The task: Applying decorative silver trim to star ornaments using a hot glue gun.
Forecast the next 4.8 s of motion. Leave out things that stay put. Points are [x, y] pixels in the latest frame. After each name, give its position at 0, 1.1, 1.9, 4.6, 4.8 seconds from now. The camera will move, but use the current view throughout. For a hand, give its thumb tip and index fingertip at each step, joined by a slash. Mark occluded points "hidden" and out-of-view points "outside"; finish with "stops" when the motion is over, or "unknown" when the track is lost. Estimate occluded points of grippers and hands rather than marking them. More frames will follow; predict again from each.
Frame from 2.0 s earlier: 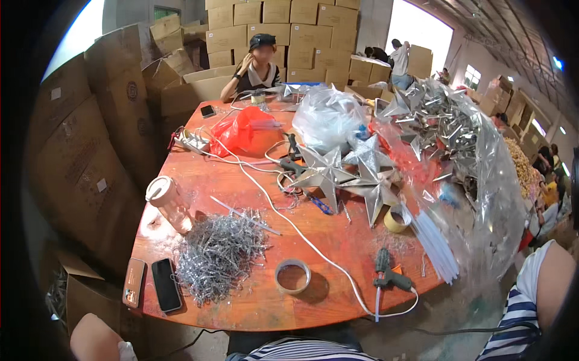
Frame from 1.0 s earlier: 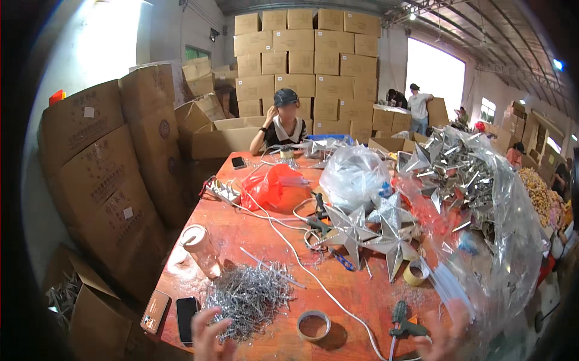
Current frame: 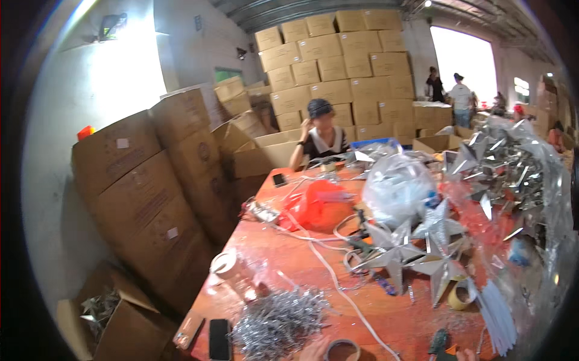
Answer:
thin brownish tape roll: [343, 352] [330, 350] [332, 347] hidden hidden
left hand: outside/[326, 342] outside/[317, 345] outside/[318, 344] [302, 354]/[298, 342] [299, 354]/[296, 342]
right hand: outside/[455, 352] [533, 279]/[547, 266] [547, 283]/[555, 271] unknown

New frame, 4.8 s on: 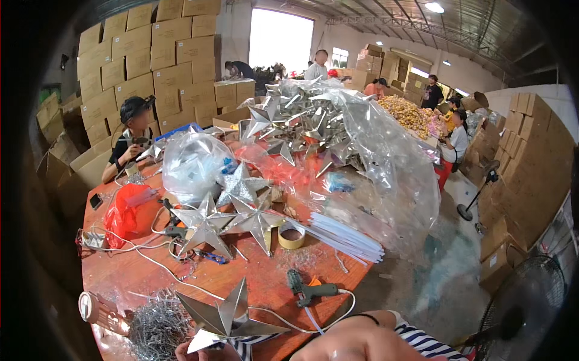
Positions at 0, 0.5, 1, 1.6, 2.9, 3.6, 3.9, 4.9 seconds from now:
shiny silver star ornament: [227, 330] [234, 327] [232, 328] [231, 329] [239, 324] [206, 325] [191, 308] [199, 317]
left hand: [204, 351]/[193, 342] [206, 350]/[193, 341] [204, 350]/[192, 342] [211, 351]/[200, 341] [207, 343]/[196, 335] [189, 352]/[182, 346] [193, 349]/[184, 348] [199, 352]/[185, 343]

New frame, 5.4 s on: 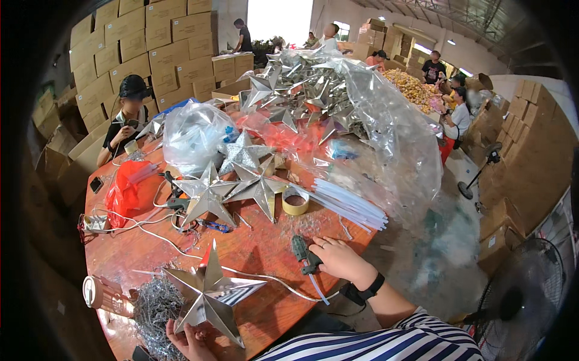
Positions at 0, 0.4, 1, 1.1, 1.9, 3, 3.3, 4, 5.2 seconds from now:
left hand: [184, 327]/[171, 319] [182, 330]/[172, 322] [198, 318]/[186, 314] [193, 317]/[181, 313] [187, 327]/[178, 323] [190, 335]/[179, 333] [193, 338]/[181, 335] [204, 333]/[191, 331] [223, 320]/[213, 317]

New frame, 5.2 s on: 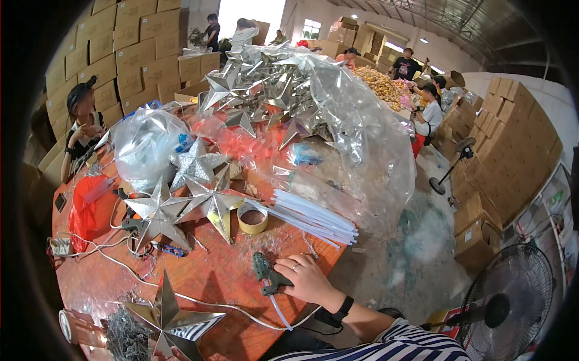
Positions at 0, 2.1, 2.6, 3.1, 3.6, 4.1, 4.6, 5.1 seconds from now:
left hand: [192, 350]/[181, 349] [177, 355]/[170, 355] [174, 354]/[167, 354] [174, 359]/[169, 358] outside outside outside outside

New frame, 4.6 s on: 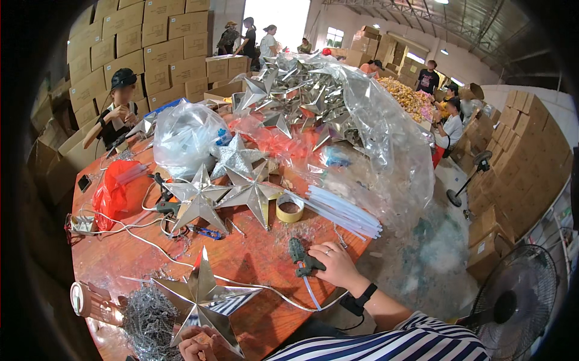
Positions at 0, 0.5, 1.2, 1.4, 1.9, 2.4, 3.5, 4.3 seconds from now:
shiny silver star ornament: [196, 303] [199, 304] [198, 304] [199, 304] [199, 302] [201, 307] [213, 304] [209, 302]
dark green hot glue gun: [301, 257] [301, 257] [301, 257] [301, 257] [320, 224] [285, 264] [222, 304] [236, 325]

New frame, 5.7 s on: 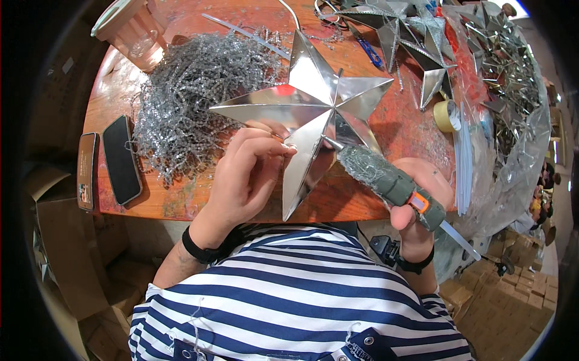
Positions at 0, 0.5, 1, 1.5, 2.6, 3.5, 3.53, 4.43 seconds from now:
shiny silver star ornament: [333, 107] [334, 106] [332, 109] [336, 102] [343, 117] stops
dark green hot glue gun: [387, 183] [386, 189] [360, 234] [356, 238] [448, 159] [506, 141] stops
strand of silver trim: hidden hidden hidden hidden hidden [155, 40] [148, 34] outside
left hand: [275, 158]/[286, 148] [275, 159]/[287, 147] [274, 157]/[284, 147] [274, 152]/[283, 143] [195, 114]/[199, 97] [140, 39]/[130, 48] [131, 24]/[124, 36] outside
right hand: [374, 233]/[395, 178] [378, 236]/[396, 185] [352, 278]/[383, 215] [354, 284]/[376, 219] [437, 172]/[450, 164] [469, 161]/[475, 144] [472, 162]/[478, 145] unknown

